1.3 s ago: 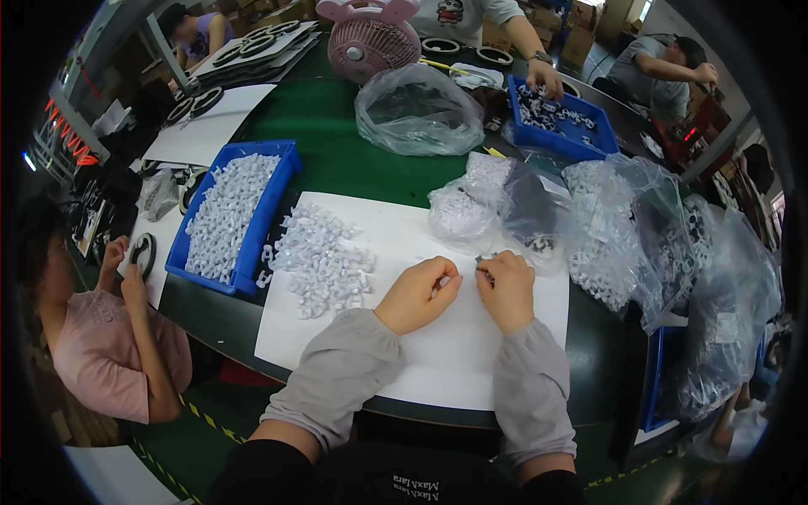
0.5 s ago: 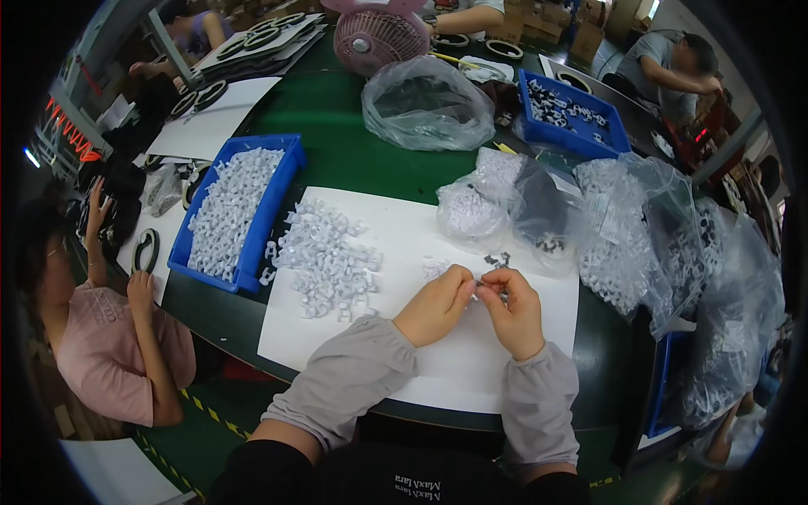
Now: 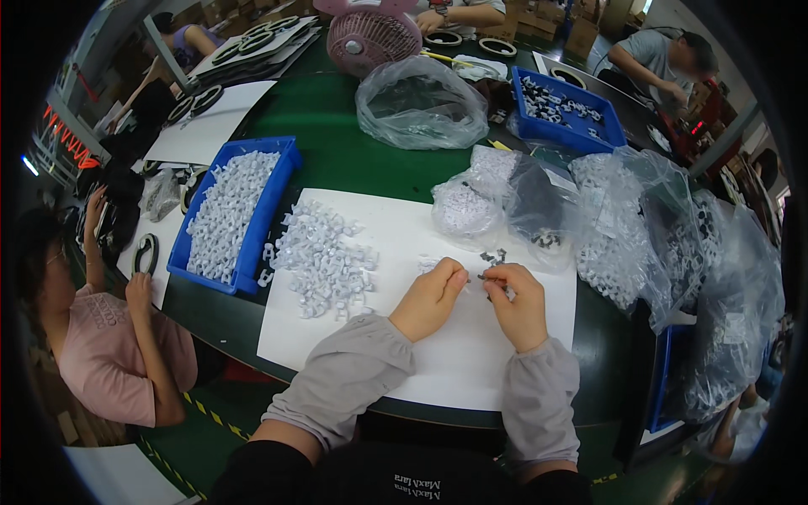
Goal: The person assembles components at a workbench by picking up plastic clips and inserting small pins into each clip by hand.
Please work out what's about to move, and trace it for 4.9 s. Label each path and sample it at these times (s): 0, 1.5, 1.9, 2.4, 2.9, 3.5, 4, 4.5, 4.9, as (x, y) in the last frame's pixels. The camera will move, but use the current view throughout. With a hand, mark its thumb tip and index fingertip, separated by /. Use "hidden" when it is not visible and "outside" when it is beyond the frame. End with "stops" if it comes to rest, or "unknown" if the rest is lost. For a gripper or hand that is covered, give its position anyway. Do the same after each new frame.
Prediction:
white plastic clip: (465, 279) (418, 243) (453, 265) (457, 291) (446, 278) (409, 252) (422, 264) (443, 286) (448, 290)
small dark metal insert: hidden hidden (481, 276) (456, 295) hidden hidden hidden hidden hidden
left hand: (463, 276)/(460, 279) (409, 241)/(417, 237) (436, 262)/(444, 262) (443, 287)/(455, 292) (434, 281)/(439, 278) (406, 257)/(416, 252) (415, 270)/(423, 267) (443, 301)/(442, 286) (448, 308)/(443, 289)
right hand: (485, 284)/(489, 277) (443, 341)/(438, 328) (490, 288)/(490, 279) (464, 303)/(464, 294) (451, 316)/(446, 284) (465, 285)/(464, 277) (457, 296)/(459, 291) stops

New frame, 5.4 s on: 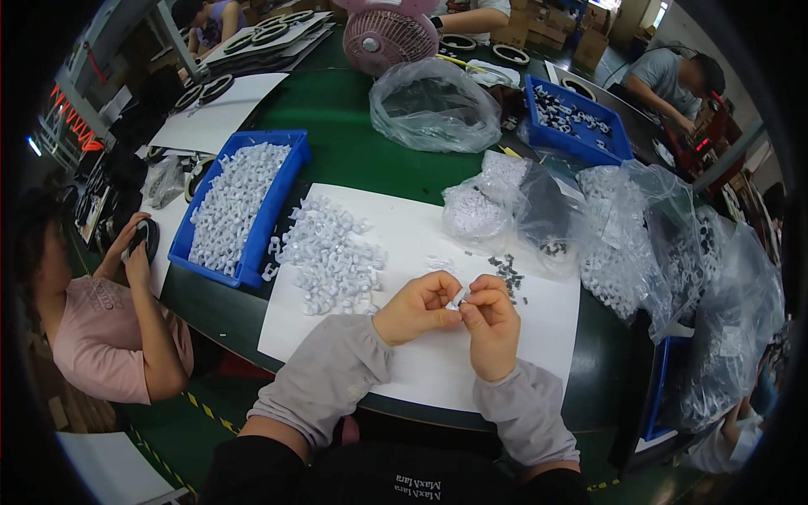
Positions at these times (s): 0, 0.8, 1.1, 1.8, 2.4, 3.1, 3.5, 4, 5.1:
white plastic clip: hidden hidden hidden (471, 272) (472, 279) (468, 278) (452, 268) (429, 242) hidden
left hand: (458, 320)/(456, 298) (274, 207)/(253, 198) (377, 253)/(372, 241) (452, 259)/(467, 267) (453, 273)/(461, 278) (454, 277)/(461, 276) (445, 276)/(450, 264) (415, 243)/(430, 241) unknown
right hand: (461, 309)/(467, 303) (505, 293)/(503, 287) (484, 271)/(483, 266) (482, 283)/(487, 275) (471, 297)/(474, 283) (470, 309)/(473, 285) (474, 305)/(459, 274) (451, 286)/(456, 286) (478, 289)/(477, 276)

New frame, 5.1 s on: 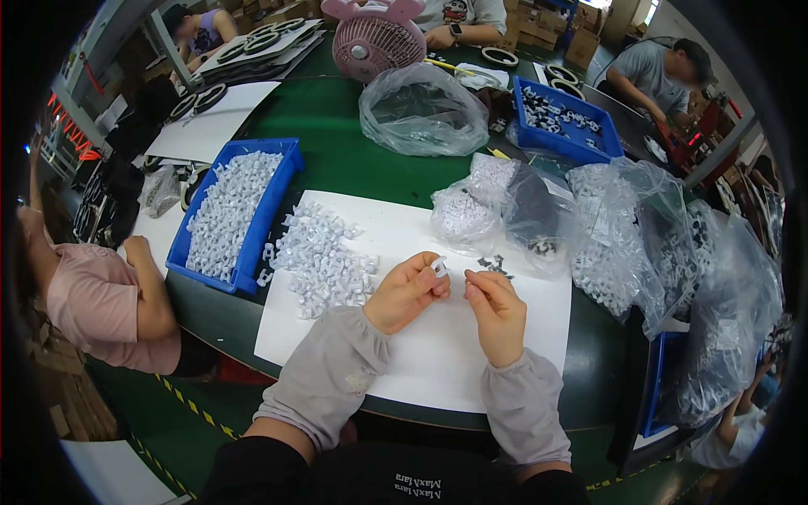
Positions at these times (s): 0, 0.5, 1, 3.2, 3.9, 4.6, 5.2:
white plastic clip: hidden hidden hidden (451, 260) (471, 281) stops
right hand: (469, 292)/(467, 278) (465, 300)/(473, 293) (459, 298)/(482, 286) (505, 281)/(505, 274) (472, 296)/(475, 288) (475, 291)/(475, 281) (470, 300)/(468, 281)

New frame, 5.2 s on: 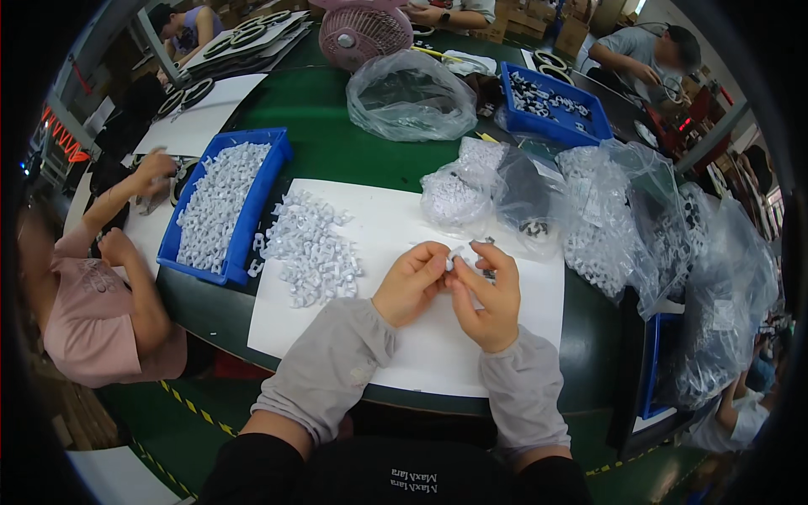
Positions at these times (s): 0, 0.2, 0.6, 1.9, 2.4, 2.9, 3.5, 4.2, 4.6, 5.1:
white plastic clip: (460, 258) (459, 246) (457, 261) (460, 270) (461, 260) (403, 222) (430, 259) (412, 249) hidden hidden
left hand: (440, 257)/(452, 257) (436, 251)/(446, 250) (443, 254)/(454, 261) (443, 266)/(458, 268) (443, 266)/(455, 261) (385, 222)/(409, 225) (423, 268)/(428, 261) (413, 260)/(408, 243) (255, 201)/(241, 189) (343, 221)/(345, 214)
right hand: (463, 283)/(460, 263) (459, 280)/(457, 258) (459, 276)/(460, 266) (463, 282)/(468, 275) (465, 287)/(462, 266) (467, 268)/(465, 260) (445, 279)/(447, 274) (453, 275)/(462, 266) (483, 259)/(486, 257) (459, 270)/(459, 265)

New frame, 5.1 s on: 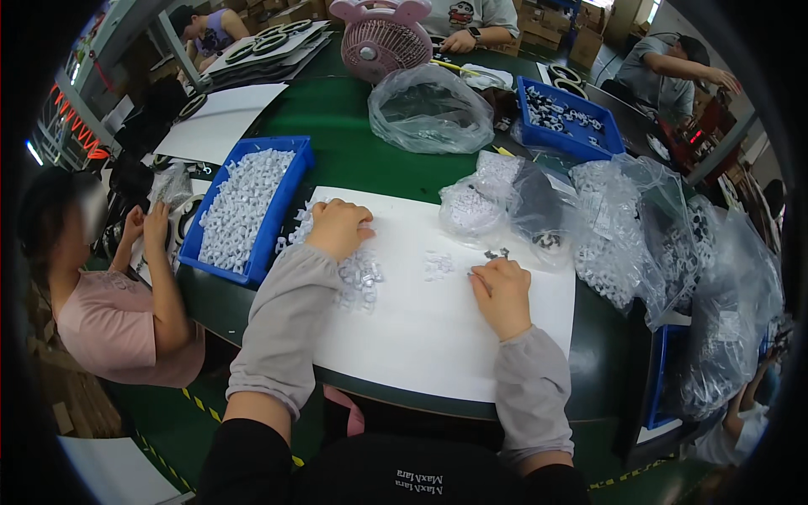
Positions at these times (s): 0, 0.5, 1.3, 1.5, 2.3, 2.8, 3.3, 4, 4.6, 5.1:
white plastic clip: hidden (452, 254) (466, 272) (460, 267) (418, 235) (430, 248) (459, 278) (339, 220) hidden hidden
left hand: (364, 230)/(365, 224) (436, 249)/(452, 250) (454, 272)/(466, 269) (448, 270)/(459, 266) (404, 238)/(420, 235) (413, 245)/(430, 243) (452, 290)/(455, 277) (344, 227)/(334, 206) (339, 262)/(332, 240) (363, 238)/(357, 231)
right hand: (476, 280)/(475, 276) (478, 279)/(478, 272) (473, 289)/(474, 271) (472, 292)/(468, 268) (467, 282)/(465, 274) (449, 282)/(448, 276) (469, 288)/(474, 281) (495, 277)/(506, 278) (501, 277)/(505, 278) (510, 269)/(511, 266)

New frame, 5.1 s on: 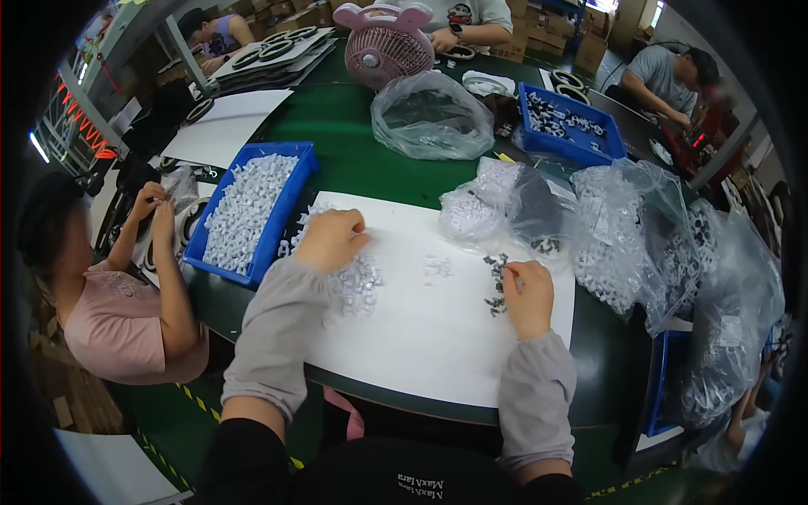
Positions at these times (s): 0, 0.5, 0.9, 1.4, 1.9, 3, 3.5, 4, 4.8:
white plastic clip: hidden (456, 267) (468, 272) (467, 271) (457, 257) (424, 238) (444, 261) (462, 280) hidden
left hand: (365, 242)/(358, 234) (446, 262)/(455, 267) (449, 265)/(459, 270) (450, 271)/(455, 274) (440, 264)/(445, 256) (412, 238)/(422, 244) (437, 266)/(445, 262) (455, 291)/(456, 280) (250, 208)/(235, 196)
right hand: (509, 273)/(510, 271) (498, 277)/(496, 269) (472, 287)/(477, 279) (461, 301)/(464, 277) (464, 300)/(452, 263) (442, 303)/(442, 298) (472, 286)/(472, 279) (464, 291)/(475, 286) (503, 260)/(506, 259)

